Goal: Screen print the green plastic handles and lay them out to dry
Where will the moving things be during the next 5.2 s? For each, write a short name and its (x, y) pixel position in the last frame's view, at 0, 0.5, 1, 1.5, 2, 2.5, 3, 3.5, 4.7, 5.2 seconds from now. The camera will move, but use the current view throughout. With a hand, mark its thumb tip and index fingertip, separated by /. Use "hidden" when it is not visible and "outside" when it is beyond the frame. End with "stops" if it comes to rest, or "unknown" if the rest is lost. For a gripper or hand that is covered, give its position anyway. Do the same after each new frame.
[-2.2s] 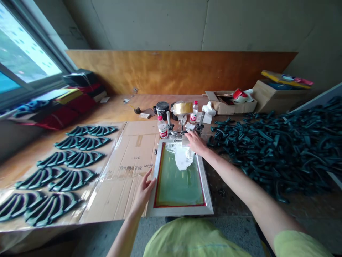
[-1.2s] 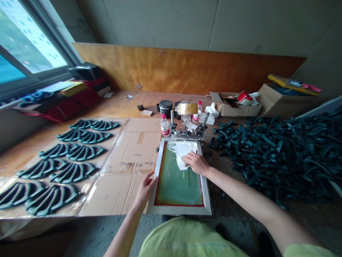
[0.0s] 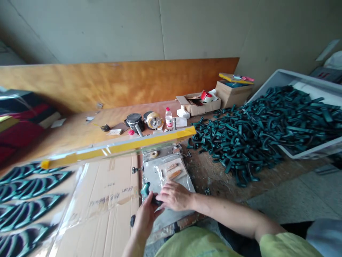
aluminium screen printing frame: (126, 147) (126, 147) (126, 147) (140, 149) (161, 191) (163, 189) (164, 190) (151, 145) (142, 144) (150, 141)
small squeegee: hidden hidden hidden hidden (162, 150) (172, 168) (163, 161) hidden hidden hidden
green plastic handle: (151, 196) (133, 209) (113, 224) stops
green plastic handle: hidden hidden hidden hidden hidden hidden hidden hidden (198, 148) (168, 172)
right hand: (163, 194)/(163, 190) (216, 151)/(213, 150) (174, 172)/(168, 172) (166, 179)/(162, 169) (166, 153)/(162, 146) (174, 170)/(171, 173) (165, 165)/(161, 161) (178, 163)/(177, 157) (198, 151)/(196, 150) (169, 175)/(167, 173)

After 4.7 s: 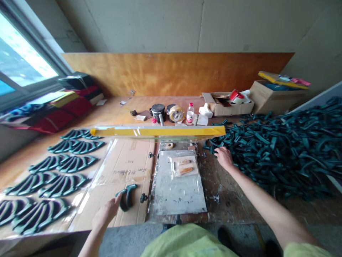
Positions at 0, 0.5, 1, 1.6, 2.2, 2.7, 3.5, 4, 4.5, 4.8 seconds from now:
aluminium screen printing frame: (161, 133) (169, 132) (171, 154) (174, 179) (172, 182) (166, 132) (161, 134) (161, 134) (166, 173) (170, 182)
small squeegee: hidden hidden (180, 143) (182, 166) (179, 145) hidden hidden hidden (181, 136) (180, 144)
green plastic handle: (215, 151) (181, 165) hidden hidden hidden (183, 164) (150, 183) (116, 203) stops
green plastic handle: hidden hidden hidden hidden hidden hidden (218, 155) (184, 164) hidden hidden
right hand: (215, 154)/(212, 153) (180, 169)/(178, 167) (184, 146)/(181, 138) (184, 169)/(183, 172) (179, 151)/(173, 140) (189, 165)/(189, 160) (218, 153)/(219, 154) (186, 167)/(183, 165) (195, 157)/(191, 154) (183, 147)/(179, 140)

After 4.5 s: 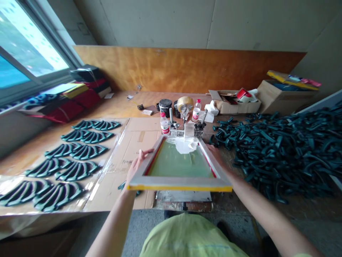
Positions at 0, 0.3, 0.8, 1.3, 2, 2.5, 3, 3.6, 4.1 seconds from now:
aluminium screen printing frame: (180, 160) (180, 170) (180, 170) (179, 171) (181, 123) (161, 122) (161, 122) (178, 124) hidden
small squeegee: (189, 131) (188, 138) (188, 159) (187, 156) hidden hidden hidden hidden (186, 136)
green plastic handle: hidden hidden hidden hidden (189, 157) (153, 179) (121, 193) stops
green plastic handle: hidden hidden hidden hidden hidden hidden (239, 156) (188, 158) hidden
left hand: (144, 152)/(153, 151) (157, 173)/(153, 165) (157, 173)/(156, 167) (157, 172)/(155, 167) (139, 124)/(151, 129) (150, 178)/(155, 184) (124, 189)/(118, 204) (140, 124)/(150, 130) unknown
right hand: (202, 151)/(197, 148) (191, 140)/(187, 134) (192, 160)/(189, 163) (190, 157)/(186, 157) (195, 157)/(194, 152) (196, 170)/(193, 168) (238, 164)/(235, 163) (192, 160)/(186, 158) (195, 140)/(192, 130)

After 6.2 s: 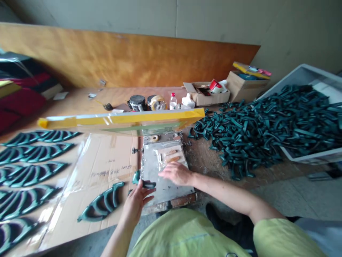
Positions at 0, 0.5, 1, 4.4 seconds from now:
green plastic handle: (143, 182) (82, 228) hidden (76, 128)
left hand: (142, 181)/(148, 184) (83, 225)/(94, 231) unknown
right hand: (168, 171)/(165, 172) (209, 138)/(209, 142) (196, 147)/(200, 144) (182, 138)/(180, 134)

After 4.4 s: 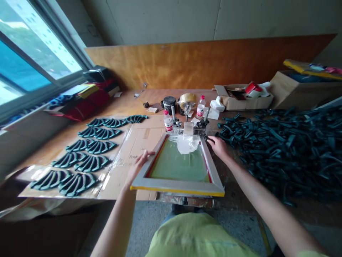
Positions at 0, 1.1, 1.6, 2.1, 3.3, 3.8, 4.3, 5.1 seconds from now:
aluminium screen printing frame: hidden (183, 167) (182, 167) (182, 138) (167, 121) (176, 120) (180, 153) (182, 167)
small squeegee: (189, 128) (192, 153) (188, 147) (187, 126) (187, 126) (187, 126) (187, 126) (191, 153)
green plastic handle: hidden hidden hidden (188, 154) hidden (144, 173) stops
green plastic handle: hidden hidden hidden hidden (255, 156) (191, 155) hidden hidden
right hand: (206, 141)/(205, 137) (194, 156)/(192, 158) (189, 150)/(185, 146) unknown

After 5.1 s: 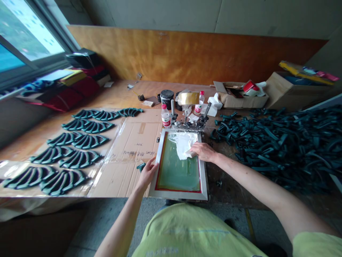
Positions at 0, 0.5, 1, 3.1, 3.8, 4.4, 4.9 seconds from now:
aluminium screen printing frame: (179, 163) (179, 164) (179, 125) (177, 156) (180, 164) (179, 164) (178, 119)
small squeegee: (191, 150) (187, 144) hidden (188, 124) (189, 151) (187, 134) hidden
left hand: (159, 164)/(157, 158) (158, 162)/(156, 157) (143, 120)/(153, 125) (146, 143)/(153, 146) (159, 163)/(157, 158) (157, 160)/(155, 154) (143, 116)/(151, 122)
right hand: (196, 152)/(191, 154) (189, 148)/(185, 144) (199, 144)/(200, 138) (204, 146)/(200, 146) (194, 151)/(190, 153) (188, 139)/(184, 129) (196, 152)/(195, 146)

